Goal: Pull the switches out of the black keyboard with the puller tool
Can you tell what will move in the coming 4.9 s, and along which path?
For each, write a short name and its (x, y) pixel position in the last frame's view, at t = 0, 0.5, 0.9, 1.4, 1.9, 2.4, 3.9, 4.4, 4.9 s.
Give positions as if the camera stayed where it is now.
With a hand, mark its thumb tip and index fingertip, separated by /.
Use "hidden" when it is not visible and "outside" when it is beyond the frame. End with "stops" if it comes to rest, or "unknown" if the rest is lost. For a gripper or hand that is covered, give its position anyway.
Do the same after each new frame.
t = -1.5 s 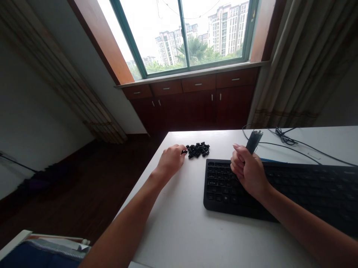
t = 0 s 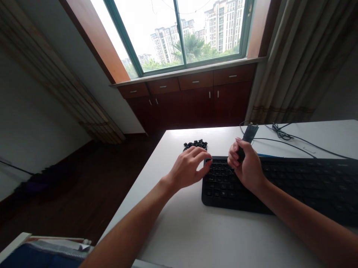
black puller tool: (244, 144) (242, 146) (240, 146) (240, 144) (237, 144) (242, 145) (234, 151) (236, 151) (233, 154)
left hand: (210, 163)/(212, 159) (229, 199)/(227, 185) (230, 204)/(230, 181) (222, 216)/(226, 164) (221, 206)/(228, 166) (221, 192)/(228, 174) (223, 191)/(227, 177) (222, 190)/(225, 179) (223, 190)/(224, 181)
right hand: (235, 139)/(237, 151) (232, 141)/(234, 154) (230, 142)/(233, 155) (230, 141)/(233, 156) (226, 143)/(229, 160) (234, 142)/(231, 150) (226, 150)/(227, 164) (227, 150)/(226, 160) (225, 154)/(225, 163)

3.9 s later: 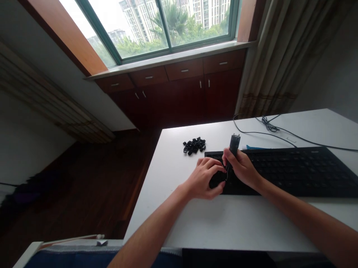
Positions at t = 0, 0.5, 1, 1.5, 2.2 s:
black puller tool: (232, 151) (233, 150) (231, 153) (232, 154) (217, 156)
left hand: (224, 184)/(227, 173) (223, 184)/(225, 174) (224, 184)/(225, 175) (230, 181)/(221, 175) (223, 180)/(210, 149)
right hand: (226, 151)/(226, 162) (226, 150)/(225, 158) (225, 154)/(224, 160) (225, 157)/(224, 163) (211, 157)/(217, 166)

